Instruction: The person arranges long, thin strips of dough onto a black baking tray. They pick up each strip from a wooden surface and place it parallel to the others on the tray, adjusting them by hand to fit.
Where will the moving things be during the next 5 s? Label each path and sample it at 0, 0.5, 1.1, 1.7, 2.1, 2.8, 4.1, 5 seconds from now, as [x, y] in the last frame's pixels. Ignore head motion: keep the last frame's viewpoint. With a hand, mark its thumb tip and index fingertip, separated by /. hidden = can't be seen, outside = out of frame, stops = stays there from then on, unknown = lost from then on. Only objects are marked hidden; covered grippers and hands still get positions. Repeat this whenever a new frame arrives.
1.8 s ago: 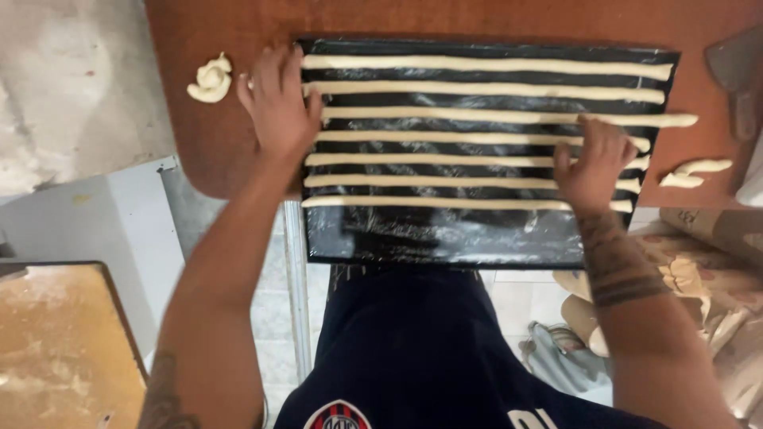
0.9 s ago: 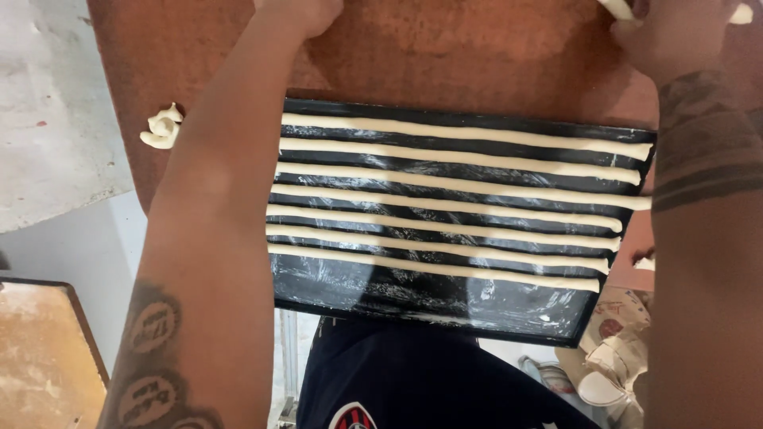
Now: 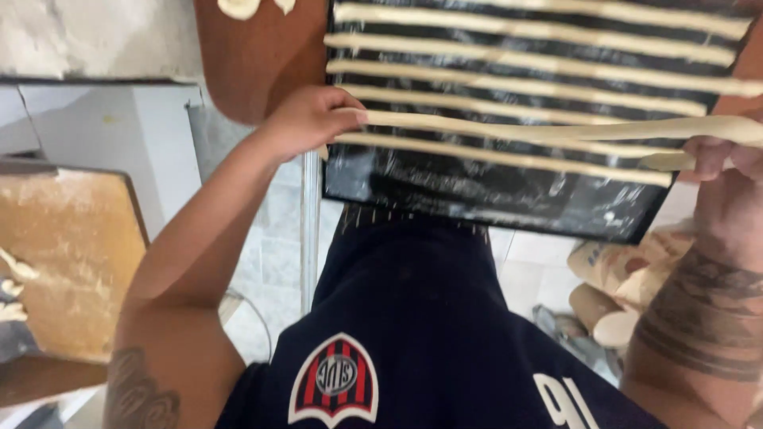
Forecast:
long dough strip: [548, 131] [509, 191] [478, 188] [469, 185] [467, 184] [464, 188] [503, 187] [552, 196]
left hand: [365, 119]/[362, 118] [365, 204]/[368, 195] [338, 185]/[344, 174] [334, 172]/[341, 164] [333, 167]/[333, 157] [327, 168]/[327, 156] [453, 189]/[460, 178] [547, 198]/[557, 188]
right hand: [743, 142]/[723, 154] [652, 230]/[653, 224] [496, 194]/[503, 178] [450, 184]/[453, 175] [428, 181]/[429, 163] [421, 180]/[421, 166] [616, 207]/[646, 198] [682, 223]/[692, 211]

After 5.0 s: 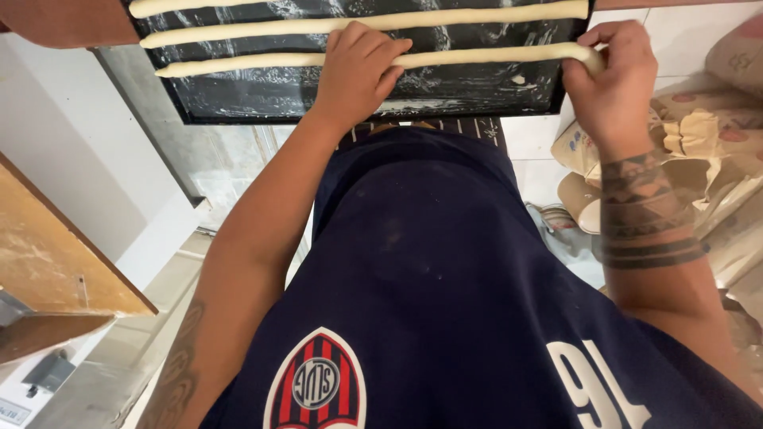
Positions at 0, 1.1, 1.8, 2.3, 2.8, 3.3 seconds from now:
long dough strip: [405, 60] [383, 56] [356, 57] [359, 60] [354, 60] [367, 60]
left hand: [401, 64]/[407, 47] [366, 70]/[364, 39] [386, 57]/[393, 51] [389, 66]/[404, 42] [399, 65]/[400, 57] [453, 58]/[460, 45]
right hand: [576, 62]/[583, 40] [568, 59]/[581, 46] [536, 76]/[551, 62] [538, 62]/[556, 61] [531, 59]/[531, 47] [559, 62]/[575, 48]

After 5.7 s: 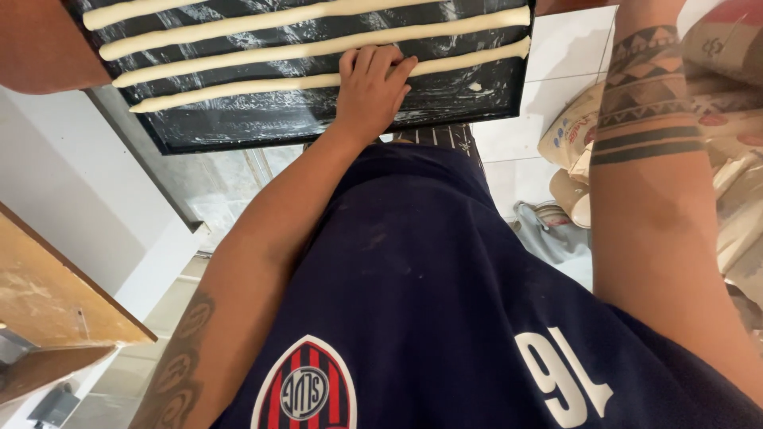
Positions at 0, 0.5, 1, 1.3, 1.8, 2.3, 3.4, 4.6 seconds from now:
long dough strip: [331, 80] [333, 86] [330, 87] [329, 83] [329, 87] [321, 88] [281, 94] [294, 90]
left hand: [405, 80]/[413, 61] [410, 84]/[417, 63] [410, 80]/[419, 65] [402, 119]/[403, 76] [427, 126]/[430, 80] [353, 123]/[337, 77] [209, 162]/[175, 119] [258, 147]/[251, 103]

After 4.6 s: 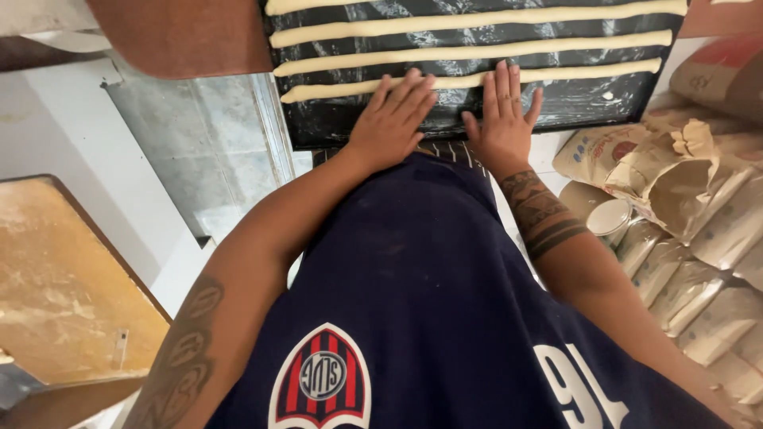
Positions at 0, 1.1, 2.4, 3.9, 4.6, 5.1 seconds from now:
long dough strip: [471, 81] [473, 63] stops
black baking tray: [471, 38] outside outside outside stops
left hand: [426, 136]/[438, 91] [307, 146]/[303, 169] [322, 122]/[335, 146] [326, 161]/[329, 164] [338, 139]/[337, 140] [352, 172]/[352, 166]
right hand: [463, 110]/[488, 72] [609, 113]/[562, 117] [634, 60]/[631, 75] outside outside outside

